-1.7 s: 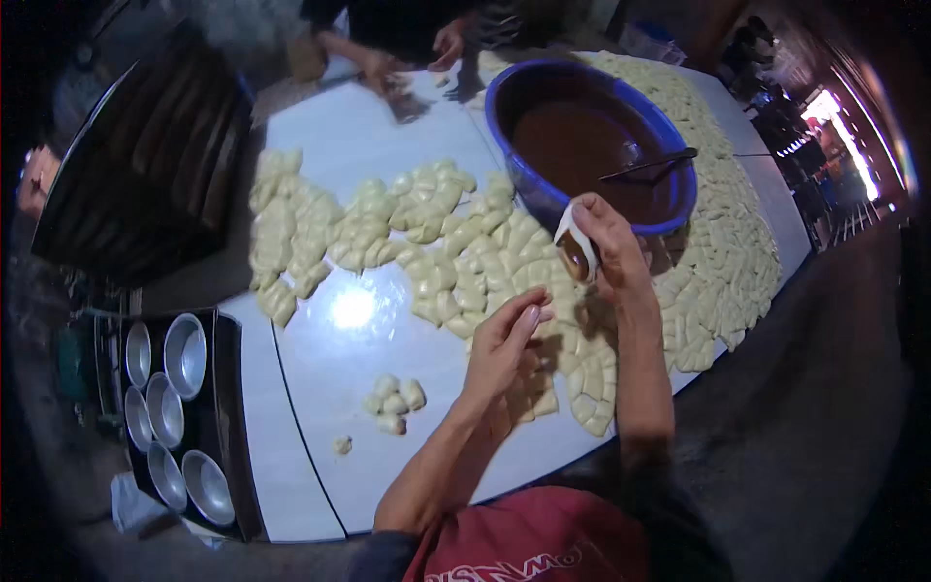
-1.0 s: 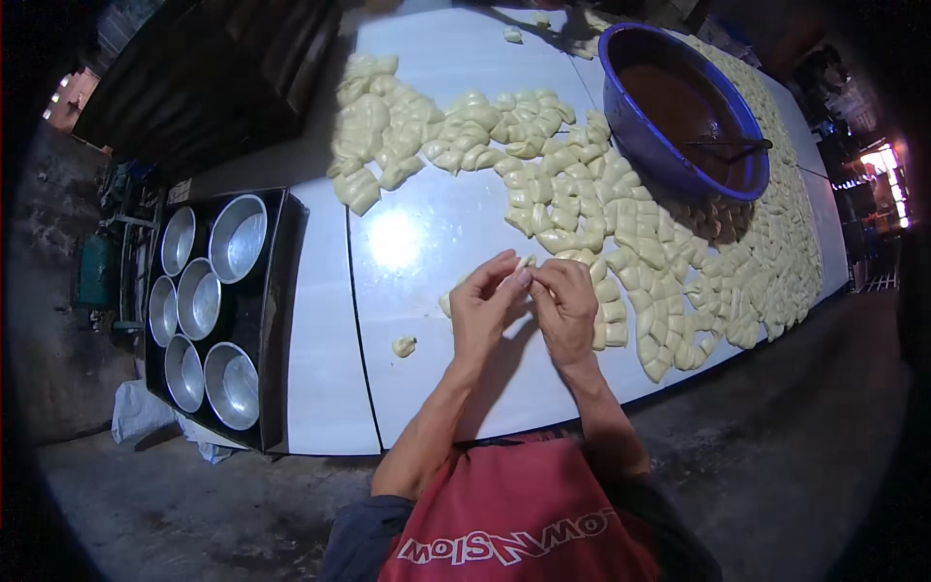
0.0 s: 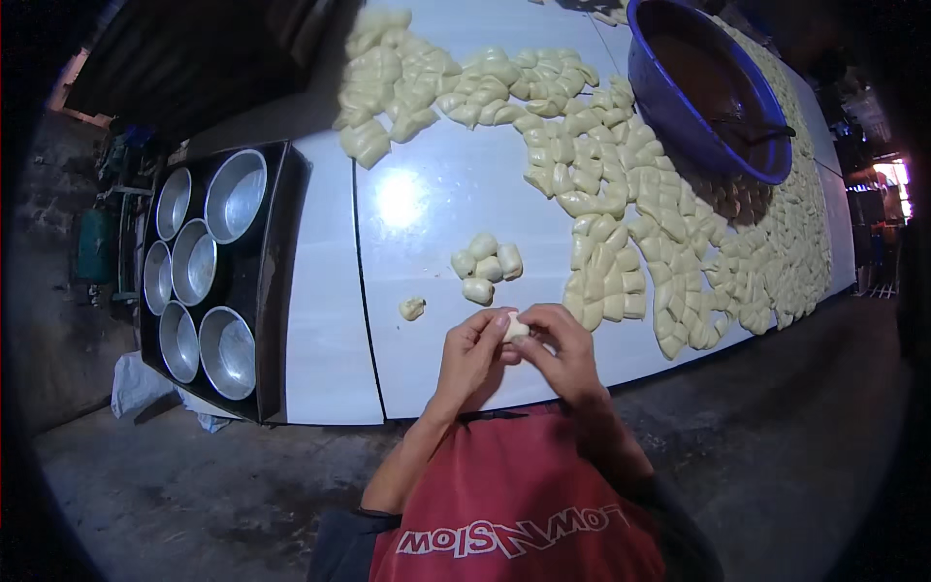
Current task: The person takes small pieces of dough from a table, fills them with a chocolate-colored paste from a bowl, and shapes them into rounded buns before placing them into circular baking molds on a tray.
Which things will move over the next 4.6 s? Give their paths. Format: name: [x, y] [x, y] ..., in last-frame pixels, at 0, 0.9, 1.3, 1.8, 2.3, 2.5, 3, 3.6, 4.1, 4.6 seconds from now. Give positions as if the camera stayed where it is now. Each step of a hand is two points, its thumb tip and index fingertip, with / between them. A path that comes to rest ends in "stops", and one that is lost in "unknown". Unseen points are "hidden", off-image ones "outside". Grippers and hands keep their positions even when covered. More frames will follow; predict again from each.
cluster of filled dough buns: [486, 266] [494, 265] [305, 318] [232, 356] [242, 354] [232, 350] [237, 345] stops
stretchy strip of dough: [365, 141] [365, 141] [365, 141] [365, 141] [365, 141] [365, 141] [367, 140] [356, 213] [355, 238] [355, 238]
small dough bun: hidden hidden hidden hidden hidden hidden [430, 131] [485, 240] [498, 268] [540, 277]
left hand: [505, 318]/[515, 311] [506, 285]/[485, 239] [338, 339]/[302, 294] [249, 374]/[218, 337] [247, 370]/[225, 337] [238, 375]/[211, 343] [379, 156]/[351, 130] [357, 225]/[358, 207] [429, 272]/[438, 230] [520, 280]/[521, 267]
right hand: [522, 334]/[525, 312] [505, 273]/[505, 240] [335, 317]/[327, 282] [249, 326]/[248, 314] [256, 337]/[247, 327] [249, 338]/[240, 329] [428, 128]/[466, 120] [493, 221]/[495, 209] [483, 281]/[511, 247] [539, 271]/[537, 270]

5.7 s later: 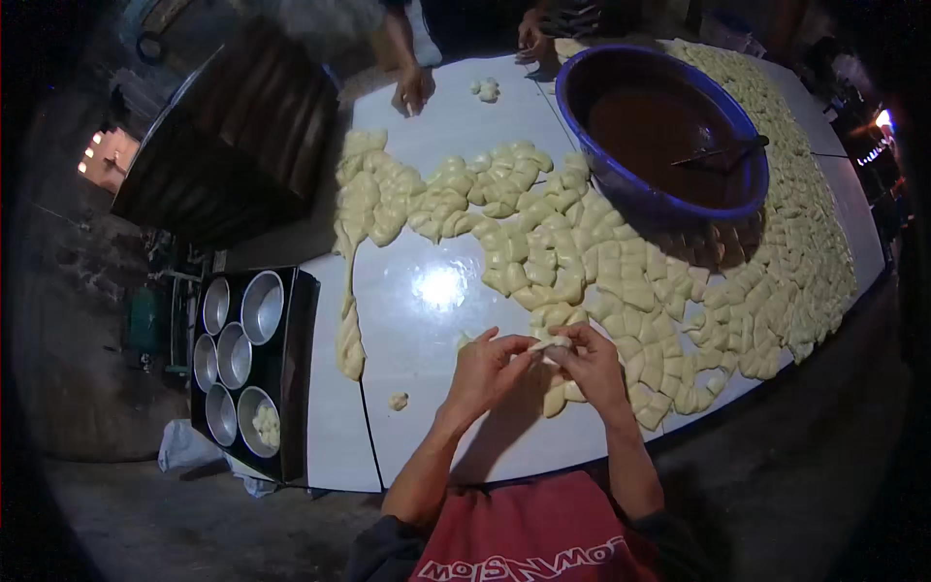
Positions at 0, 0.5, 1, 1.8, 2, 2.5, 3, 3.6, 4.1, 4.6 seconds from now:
small dough bun: [550, 343] [596, 322] [659, 192] [550, 292] [488, 335] [441, 359] [442, 384] [445, 397] stops
small dough bun: [464, 342] [464, 342] [464, 342] [464, 342] [464, 342] [464, 342] [464, 342] [464, 342] [474, 353] [423, 394]
left hand: [532, 353]/[532, 341] [613, 340]/[583, 272] [541, 337]/[540, 319] [526, 293]/[554, 287] [467, 334]/[479, 324] [435, 344]/[444, 337] [438, 371]/[453, 358] [437, 396]/[430, 379] [403, 400]/[393, 384] [407, 407]/[401, 392]
right hand: [549, 351]/[549, 329] [611, 305]/[598, 299] [654, 190]/[654, 188] [564, 250]/[558, 253] [508, 330]/[504, 306] [447, 362]/[448, 353] [449, 376]/[457, 361] [456, 404]/[456, 387] [471, 342]/[465, 334] [407, 400]/[415, 396]

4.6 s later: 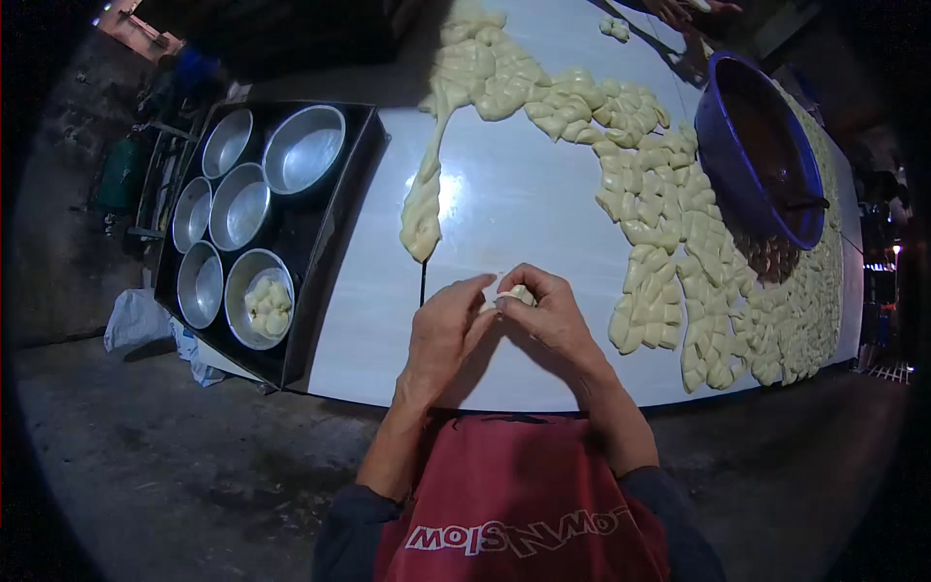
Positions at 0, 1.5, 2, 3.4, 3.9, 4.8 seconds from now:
small dough bun: [514, 298] [751, 238] [752, 178] [567, 261] [578, 271] [519, 283]
left hand: [487, 310]/[487, 290] [709, 298]/[694, 243] [674, 268]/[671, 253] [566, 249]/[564, 238] [563, 269]/[569, 257] [498, 285]/[493, 274]
right hand: [498, 301]/[501, 298] [755, 228]/[746, 221] [746, 177]/[743, 181] [571, 261]/[564, 254] [575, 283]/[588, 261] [534, 269]/[530, 260]

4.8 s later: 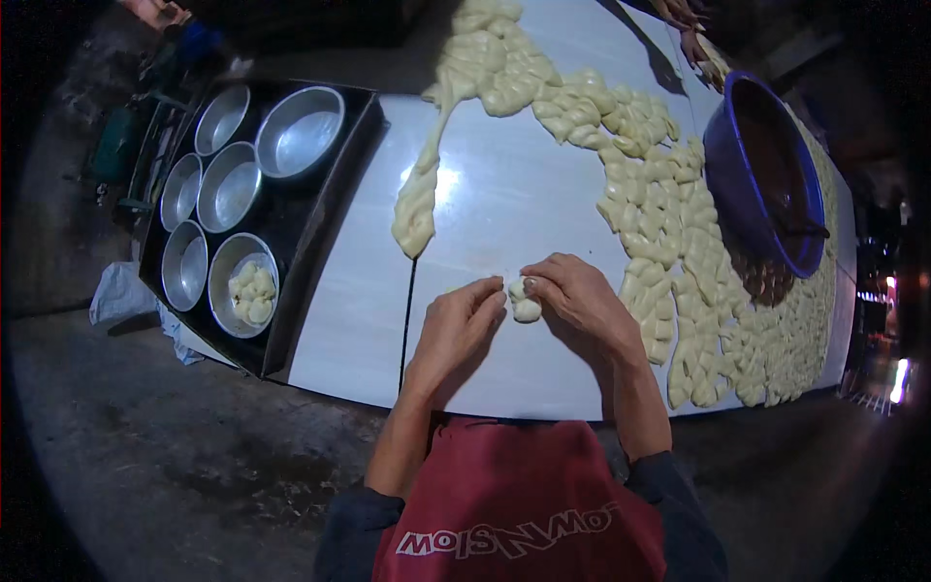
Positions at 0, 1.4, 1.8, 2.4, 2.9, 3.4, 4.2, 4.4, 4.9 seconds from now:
stretchy strip of dough: [415, 215] [423, 213] [439, 206] [462, 197] [466, 193] [447, 220] [440, 220] [441, 224] [445, 211]
torn dough lump: hidden hidden hidden hidden [498, 166] [507, 164] [524, 160] stops
left hand: [499, 288]/[494, 276] [411, 188]/[419, 190] [435, 165]/[419, 143] [477, 200]/[463, 158] [488, 195]/[476, 184] [466, 188]/[457, 162] [440, 215]/[436, 162] [448, 216]/[438, 159] [447, 214]/[443, 170]
right hand: [537, 276]/[534, 265] [485, 117]/[480, 101] [464, 158]/[461, 145] [488, 175]/[484, 169] [491, 175]/[491, 172] [593, 160]/[590, 117] [476, 184]/[475, 165] [462, 214]/[469, 189] [472, 186]/[486, 183]

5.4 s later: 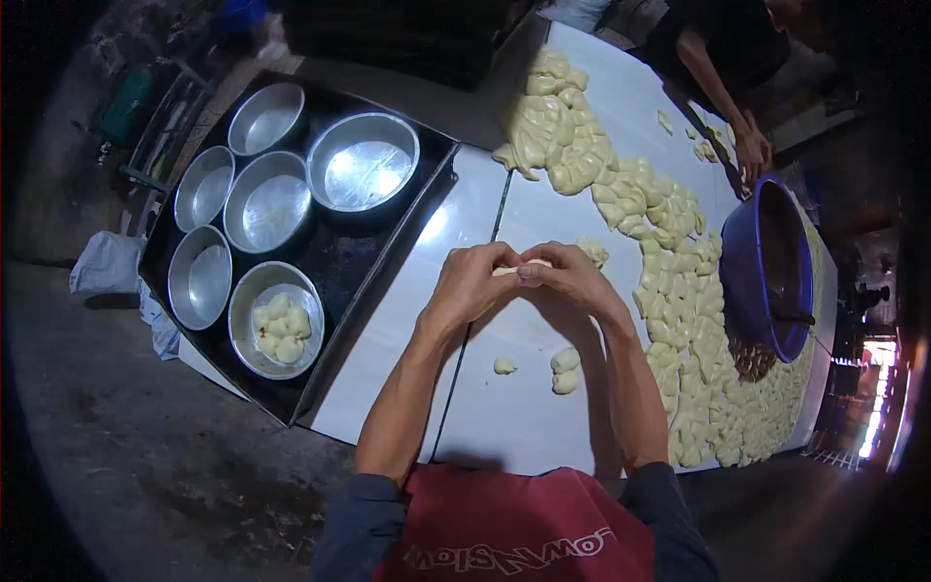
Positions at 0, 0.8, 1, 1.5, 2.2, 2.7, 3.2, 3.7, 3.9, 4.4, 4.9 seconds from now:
stretchy strip of dough: [506, 272] [523, 270] [517, 269] [485, 291] [478, 287] [486, 290] [496, 284] [492, 279] [504, 265] [485, 286] [464, 278]
torn dough lump: hidden [558, 257] [548, 265] [570, 295] [560, 276] stops
torn dough lump: hidden hidden hidden hidden hidden hidden [552, 242] [519, 260] [530, 250] [589, 208] [501, 232]
left hand: [530, 278]/[511, 262] [530, 282]/[521, 262] [532, 287]/[519, 268] [509, 270]/[505, 259] [476, 229]/[458, 186] [499, 289]/[479, 234] [505, 285]/[497, 279] [510, 285]/[493, 262] [523, 277]/[505, 269] [494, 265]/[481, 274] [463, 268]/[459, 240]
right hand: [528, 260]/[526, 255] [556, 265]/[545, 250] [552, 258]/[541, 250] [582, 293]/[575, 282] [488, 263]/[501, 235] [510, 279]/[502, 257] [544, 248]/[541, 236] [516, 265]/[519, 251] [521, 260]/[517, 254] [598, 217]/[591, 179] [474, 312]/[484, 278]

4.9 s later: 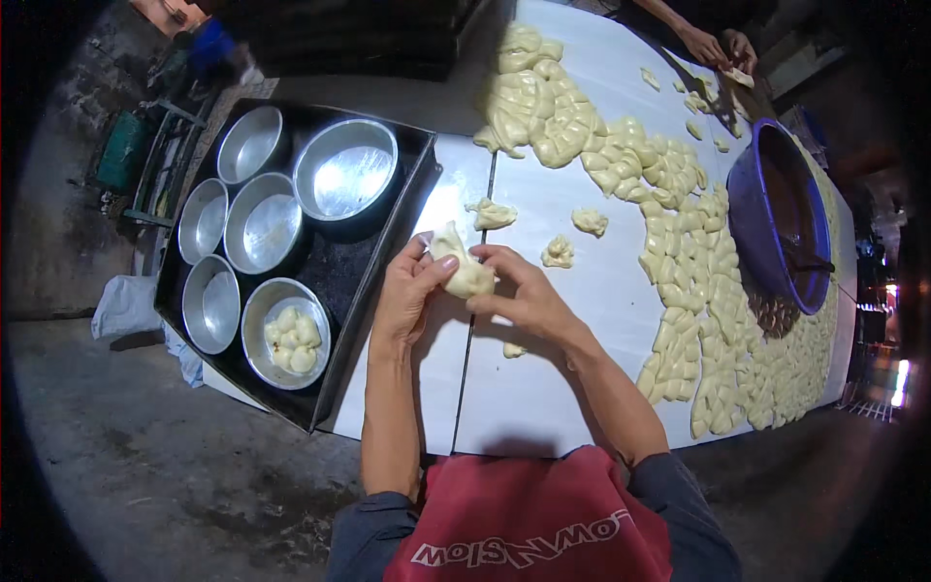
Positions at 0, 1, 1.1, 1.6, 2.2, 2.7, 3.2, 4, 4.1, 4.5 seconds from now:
stretchy strip of dough: [461, 268] [501, 328] [508, 330] [603, 359] [603, 381] [603, 397] [606, 363] [612, 414] [611, 415] [664, 371]
torn dough lump: [589, 221] [589, 221] [589, 221] [589, 221] [589, 221] [589, 221] [589, 221] [583, 398] [580, 395] hidden
torn dough lump: [557, 253] [557, 253] [557, 253] [557, 253] [556, 251] [560, 413] [529, 406] [529, 406] hidden hidden
torn dough lump: [492, 215] [492, 215] [492, 215] [492, 215] [502, 218] [475, 364] [494, 405] [511, 403] stops
left hand: [456, 258]/[451, 231] [503, 345]/[496, 317] [503, 344]/[497, 331] [514, 317]/[521, 298] [502, 221]/[489, 194] [492, 355]/[485, 344] [491, 427]/[478, 394] [511, 437]/[511, 411] [550, 431]/[560, 405] [629, 400]/[631, 364]
right hand: [475, 300]/[482, 265] [508, 332]/[503, 318] [524, 325]/[517, 315] [597, 376]/[590, 356] [557, 253]/[568, 238] [576, 406]/[574, 388] [583, 364]/[593, 347] [591, 427]/[599, 380] [592, 428]/[603, 378] [661, 374]/[659, 348]

